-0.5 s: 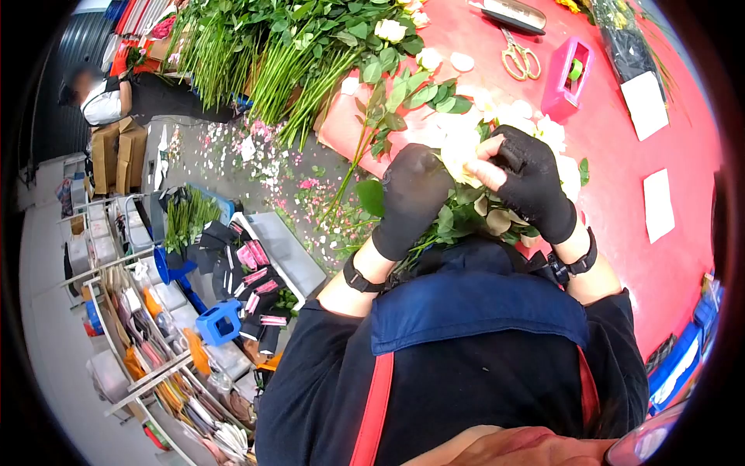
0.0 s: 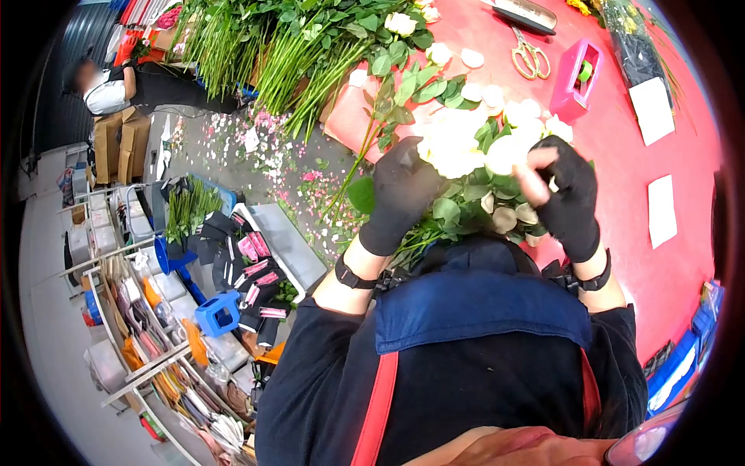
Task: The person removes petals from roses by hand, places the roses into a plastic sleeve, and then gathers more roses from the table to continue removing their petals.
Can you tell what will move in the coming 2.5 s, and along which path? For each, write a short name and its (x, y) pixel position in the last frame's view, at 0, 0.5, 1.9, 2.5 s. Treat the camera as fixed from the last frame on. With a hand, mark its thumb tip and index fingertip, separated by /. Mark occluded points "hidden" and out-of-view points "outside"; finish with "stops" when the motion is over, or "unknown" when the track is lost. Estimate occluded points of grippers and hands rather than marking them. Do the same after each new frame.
bunch of cream roses: (460, 169) (465, 173) (476, 161) (494, 161)
left hand: (440, 167)/(442, 147) (450, 183)/(451, 160) (465, 164)/(468, 149) (477, 167)/(474, 164)
right hand: (517, 169)/(523, 166) (490, 180)/(490, 170) (526, 170)/(533, 167) (508, 183)/(512, 178)

